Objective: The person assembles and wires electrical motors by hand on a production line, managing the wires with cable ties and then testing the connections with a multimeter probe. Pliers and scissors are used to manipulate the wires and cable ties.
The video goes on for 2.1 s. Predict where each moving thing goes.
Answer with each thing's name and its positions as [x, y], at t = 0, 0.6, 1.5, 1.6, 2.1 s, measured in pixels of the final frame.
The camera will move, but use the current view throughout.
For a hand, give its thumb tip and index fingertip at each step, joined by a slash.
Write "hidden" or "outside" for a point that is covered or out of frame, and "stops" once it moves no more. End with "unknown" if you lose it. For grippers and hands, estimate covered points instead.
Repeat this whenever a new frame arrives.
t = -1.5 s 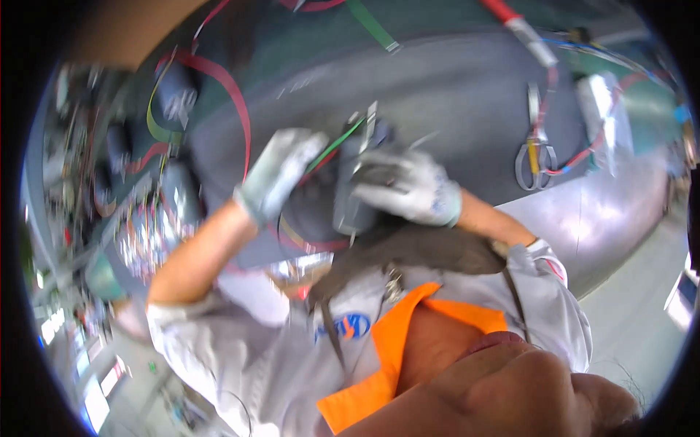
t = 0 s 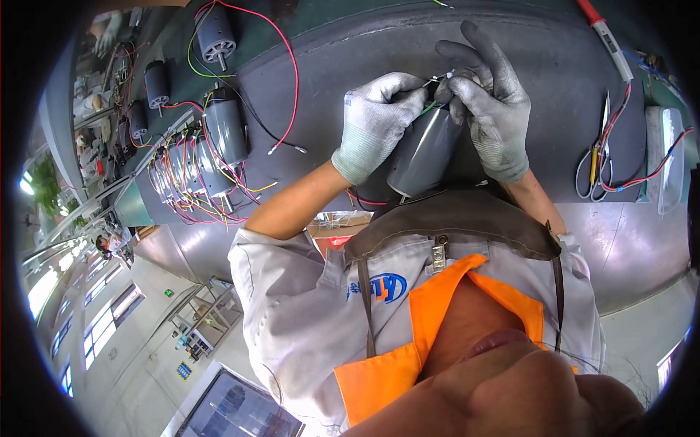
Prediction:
left hand: [422, 95]/[423, 92] [433, 90]/[437, 87] [432, 90]/[436, 87] [431, 90]/[435, 86] [438, 96]/[439, 87]
right hand: [461, 78]/[466, 30] [473, 83]/[475, 40] [468, 88]/[473, 40] [470, 87]/[477, 39] [465, 82]/[463, 31]

